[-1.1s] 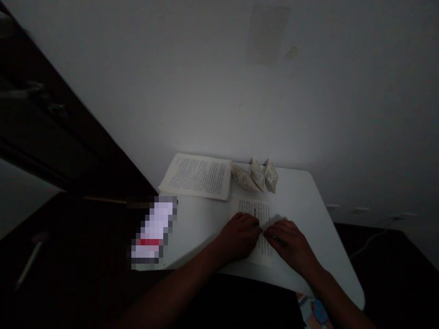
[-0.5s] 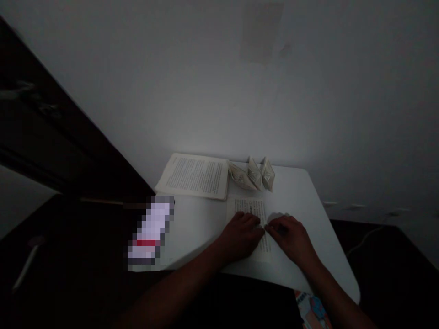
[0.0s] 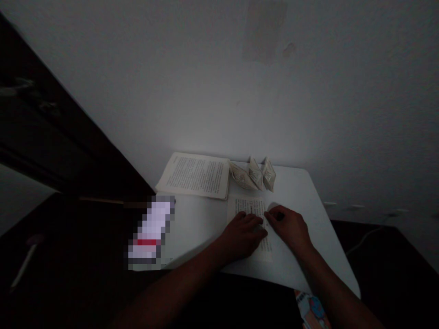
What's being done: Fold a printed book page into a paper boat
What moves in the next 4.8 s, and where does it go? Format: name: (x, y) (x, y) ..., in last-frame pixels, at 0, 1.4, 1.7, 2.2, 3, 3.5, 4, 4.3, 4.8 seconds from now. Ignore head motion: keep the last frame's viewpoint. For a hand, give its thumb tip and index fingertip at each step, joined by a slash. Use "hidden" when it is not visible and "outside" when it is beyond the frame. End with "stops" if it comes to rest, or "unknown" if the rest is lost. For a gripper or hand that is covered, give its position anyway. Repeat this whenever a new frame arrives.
right hand: (267, 214)/(270, 215) (269, 221)/(271, 222) (270, 231)/(273, 229) (275, 253)/(276, 239) (271, 242)/(276, 234) (268, 214)/(274, 217) (264, 198)/(270, 202) (265, 201)/(270, 204) (269, 221)/(274, 222)

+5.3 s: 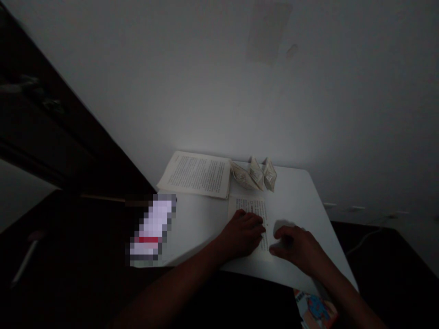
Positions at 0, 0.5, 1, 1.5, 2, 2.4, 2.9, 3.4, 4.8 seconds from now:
folded printed book page: (250, 228) (251, 228) (250, 228) (250, 229) (250, 229) (250, 229) (250, 229) (250, 229) (264, 220)
left hand: (261, 238)/(265, 232) (261, 237)/(265, 233) (261, 238)/(265, 232) (261, 238)/(264, 233) (261, 238)/(265, 233) (261, 237)/(265, 233) (266, 251)/(266, 234) (266, 267)/(265, 244) (253, 234)/(256, 223)
right hand: (273, 249)/(276, 240) (274, 249)/(276, 242) (268, 223)/(272, 226) (265, 200)/(270, 203) (265, 199)/(270, 202) (268, 216)/(272, 219) (271, 246)/(278, 243) (274, 239)/(278, 242) (283, 238)/(282, 231)

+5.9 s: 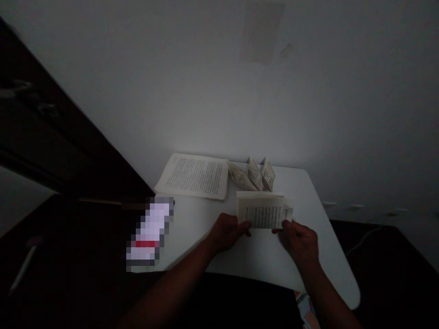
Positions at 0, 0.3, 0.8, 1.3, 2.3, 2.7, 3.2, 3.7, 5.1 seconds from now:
folded printed book page: (263, 211) (272, 209) (261, 227) (259, 219) (256, 202) (255, 202) (255, 202) (256, 203) (253, 205)
left hand: (249, 224)/(250, 236) (247, 220)/(247, 231) (237, 209)/(236, 207) (246, 223)/(248, 209) (245, 213)/(245, 220) (246, 214)/(245, 225) (246, 215)/(244, 224) (247, 217)/(245, 224) (240, 215)/(240, 199)

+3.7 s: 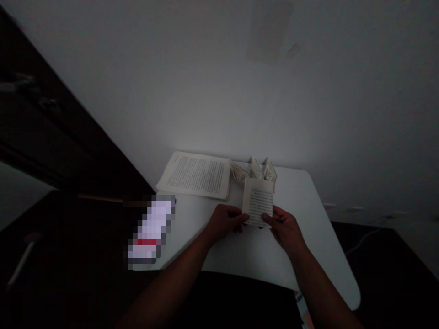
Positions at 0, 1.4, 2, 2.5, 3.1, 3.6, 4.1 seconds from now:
folded printed book page: (259, 203) (256, 206) (250, 210) (252, 212) (253, 213) (253, 212) (264, 216)
left hand: (249, 217)/(247, 224) (242, 215)/(243, 199) (247, 202)/(244, 204) (244, 205)/(243, 208) (245, 208)/(245, 209) (244, 207)/(243, 209) (245, 215)/(252, 216)
right hand: (265, 216)/(260, 205) (266, 221)/(259, 209) (266, 209)/(264, 197) (262, 211)/(259, 199) (262, 211)/(260, 201) (263, 211)/(260, 203) (275, 206)/(266, 198)

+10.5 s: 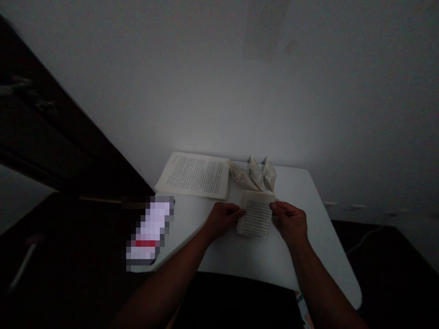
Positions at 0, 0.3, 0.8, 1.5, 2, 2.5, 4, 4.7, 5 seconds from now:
folded printed book page: (257, 214) (257, 214) (257, 216) (257, 217) (256, 214) (250, 204) (249, 203) stops
left hand: (245, 212)/(243, 221) (245, 212)/(243, 221) (246, 213)/(245, 220) (246, 215)/(245, 222) (245, 212)/(244, 221) (239, 204)/(239, 212) (238, 203)/(238, 211) stops
right hand: (272, 207)/(270, 205) (272, 206)/(270, 205) (274, 206)/(272, 205) (276, 205)/(275, 203) (274, 205)/(270, 203) (264, 211)/(261, 216) (261, 214)/(259, 220) (261, 215)/(259, 219) (262, 215)/(261, 225)

